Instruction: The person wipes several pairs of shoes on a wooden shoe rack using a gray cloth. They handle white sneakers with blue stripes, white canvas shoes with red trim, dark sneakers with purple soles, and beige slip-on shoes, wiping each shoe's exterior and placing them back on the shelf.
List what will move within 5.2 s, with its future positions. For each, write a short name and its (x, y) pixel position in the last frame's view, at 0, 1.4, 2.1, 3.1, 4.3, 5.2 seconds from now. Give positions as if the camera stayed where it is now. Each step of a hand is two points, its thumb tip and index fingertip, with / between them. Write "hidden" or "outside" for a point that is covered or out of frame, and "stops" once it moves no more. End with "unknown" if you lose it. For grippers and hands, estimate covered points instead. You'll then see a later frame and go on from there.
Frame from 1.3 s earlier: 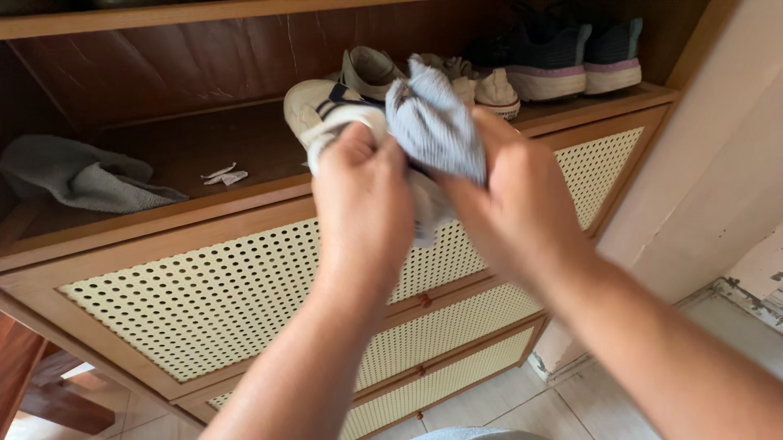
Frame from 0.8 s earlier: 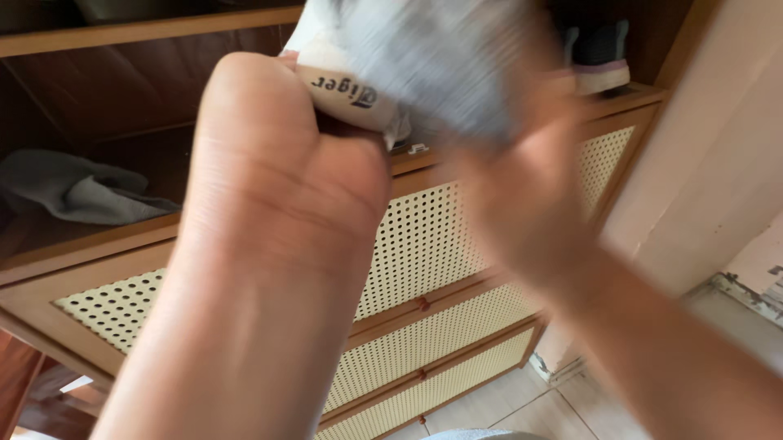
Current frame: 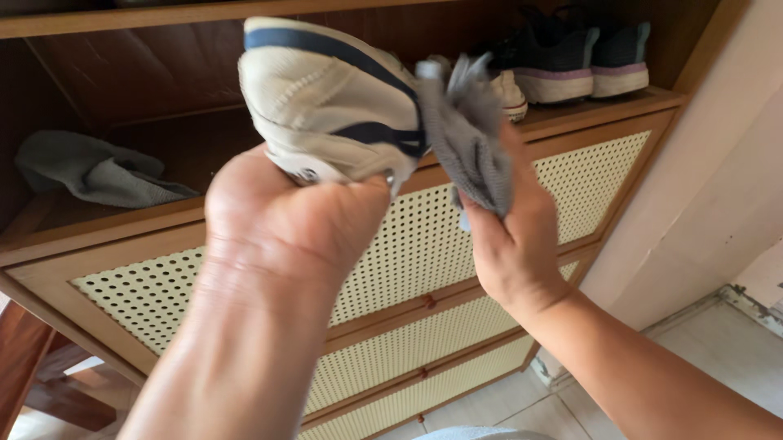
gray cloth: (467, 134) (532, 128) (526, 187) (575, 53) (600, 155) (634, 133)
white sneaker with blue stripes: (333, 108) outside outside stops
white sneaker with blue stripes: (401, 84) (401, 84) (401, 84) (460, 124) (526, 190) (590, 237)
left hand: (313, 124)/(328, 85) outside outside (438, 67)/(440, 89) (505, 117)/(514, 150) (529, 214)/(537, 225)
right hand: (452, 177)/(457, 112) (546, 146)/(517, 159) (547, 197)/(523, 205) (582, 128)/(572, 82) (612, 187)/(593, 171) (730, 125)/(649, 118)

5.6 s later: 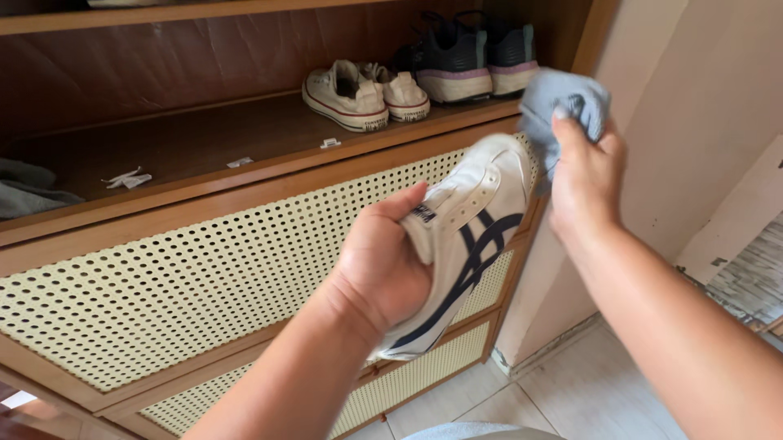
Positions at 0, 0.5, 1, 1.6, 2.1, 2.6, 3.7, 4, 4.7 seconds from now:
gray cloth: (560, 112) (473, 155) (474, 147) (426, 215) (430, 136) (475, 115) (531, 72) (472, 87) (428, 118)
white sneaker with blue stripes: (462, 244) (450, 233) (377, 217) (364, 224) (362, 212) (376, 202) (401, 175) (407, 182) (383, 163)
left hand: (423, 179)/(478, 188) (392, 138)/(471, 153) (460, 205)/(483, 210) (475, 242)/(479, 223) (447, 226)/(449, 214) (452, 213)/(458, 184) (331, 132)/(383, 117) (337, 121)/(395, 107) (307, 131)/(346, 111)
right hand: (530, 119)/(528, 125) (518, 183)/(496, 141) (508, 171)/(485, 137) (436, 227)/(409, 216) (450, 156)/(436, 126) (473, 121)/(477, 93) (533, 63)/(520, 35) (464, 120)/(455, 79) (426, 148)/(410, 106)

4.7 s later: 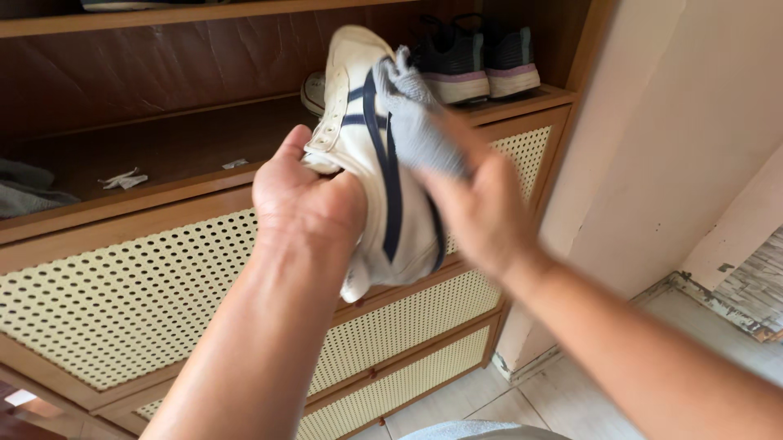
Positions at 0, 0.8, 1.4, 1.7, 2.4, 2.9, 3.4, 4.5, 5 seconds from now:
gray cloth: (420, 120) (441, 211) (390, 143) (376, 220) (389, 45) (429, 266) (388, 213) (481, 183) (402, 30)
white sneaker with blue stripes: (379, 165) (367, 136) (313, 95) (344, 86) (419, 225) (347, 125) (331, 131) hidden hidden
left hand: (301, 133)/(342, 113) (408, 125)/(410, 152) (322, 73)/(360, 89) (251, 37)/(291, 49) outside/(411, 28) (237, 28)/(289, 40) (249, 66)/(290, 68) unknown
right hand: (418, 150)/(402, 108) (425, 200)/(413, 183) (396, 168)/(368, 108) (391, 248)/(364, 202) (398, 95)/(367, 7) (426, 259)/(404, 214) (375, 245)/(365, 187) (489, 86)/(457, 80) outside

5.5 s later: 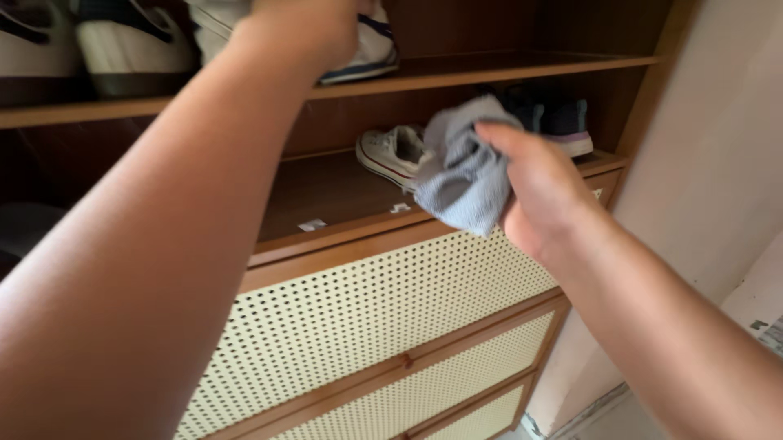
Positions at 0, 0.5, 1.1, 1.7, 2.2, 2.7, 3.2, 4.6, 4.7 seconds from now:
gray cloth: (467, 165) (544, 247) (541, 178) (475, 150) (480, 155) (477, 151) (480, 173) (496, 178) (476, 196)
white sneaker with blue stripes: (361, 49) (361, 84) (361, 84) (361, 84) (361, 84) (361, 84) hidden hidden hidden
white canvas shoe with red trim: (391, 154) (406, 160) (423, 168) (433, 184) (456, 172) (474, 171) (444, 221) (442, 216) (437, 211)
left hand: (346, 25)/(368, 0) (444, 153)/(437, 132) (378, 148)/(383, 146) (376, 151)/(385, 155) (417, 134)/(416, 140) (437, 146)/(440, 158) (403, 251)/(398, 259) (407, 177)/(455, 173) (398, 173)/(451, 167)
right hand: (487, 123)/(453, 130) (551, 206)/(525, 212) (559, 143)/(529, 137) (472, 164)/(458, 140) (488, 171)/(463, 154) (487, 168)/(459, 153) (484, 186)/(478, 180) (508, 204)/(488, 179) (488, 221)/(467, 201)

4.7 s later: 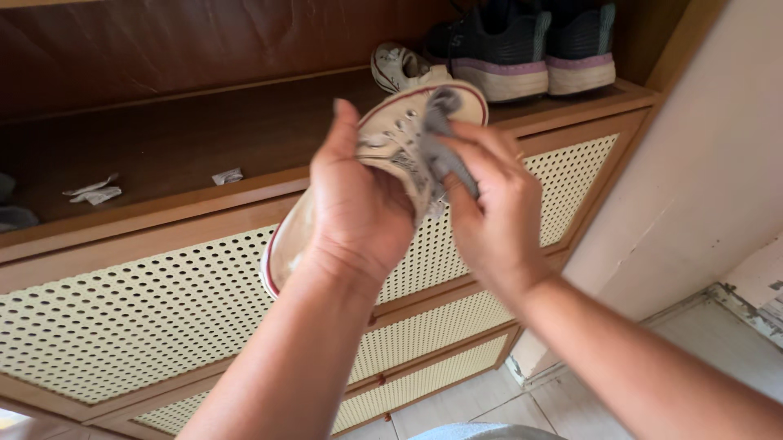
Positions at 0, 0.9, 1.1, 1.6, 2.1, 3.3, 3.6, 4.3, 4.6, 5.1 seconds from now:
gray cloth: (443, 141) (457, 77) (361, 116) (441, 42) (483, 40) (407, 104) (457, 52) (494, 46) (466, 33) (228, 176)
white canvas shoe with red trim: (379, 159) (355, 183) (331, 187) (336, 178) (349, 141) (339, 123) (367, 133) (376, 139) (351, 143) (498, 171)
left hand: (338, 102)/(415, 97) (440, 205)/(448, 216) (466, 184)/(476, 169) (434, 183)/(447, 182) (402, 124)/(423, 122) (309, 22)/(390, 10) (340, 59)/(410, 54) (341, 52)/(421, 47) (397, 92)/(439, 95) (442, 198)/(468, 182)
right hand: (457, 175)/(429, 147) (462, 91)/(445, 86) (394, 143)/(373, 114) (470, 75)/(452, 61) (481, 90)/(475, 54) (416, 137)/(407, 76) (442, 90)/(455, 27) (496, 96)/(503, 47) (473, 55)/(461, 25) (208, 217)/(151, 195)

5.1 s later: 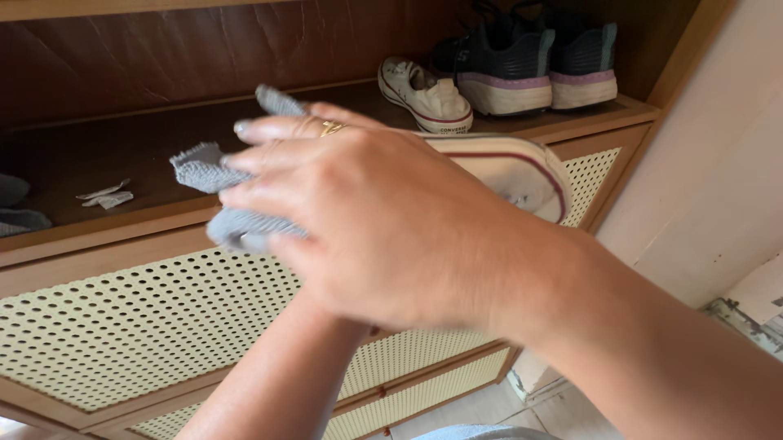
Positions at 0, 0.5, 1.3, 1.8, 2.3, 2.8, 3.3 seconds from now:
gray cloth: (239, 183) (429, 84) (425, 101) (462, 155) (472, 132) (424, 163) (460, 144)
white canvas shoe with red trim: (495, 177) (341, 151) (368, 131) (416, 154) (435, 179) (370, 133) (328, 91)
left hand: (441, 204)/(466, 188) (415, 184)/(435, 185) (325, 120)/(362, 88) (361, 145)/(376, 113) (446, 179)/(465, 168) (382, 128)/(403, 136) (364, 48)/(389, 60)
right hand: (220, 223)/(164, 202) (453, 95)/(424, 81) (407, 162)/(401, 99) (467, 157)/(408, 161) (462, 151)/(450, 127) (436, 200)/(421, 151) (485, 158)/(467, 134)

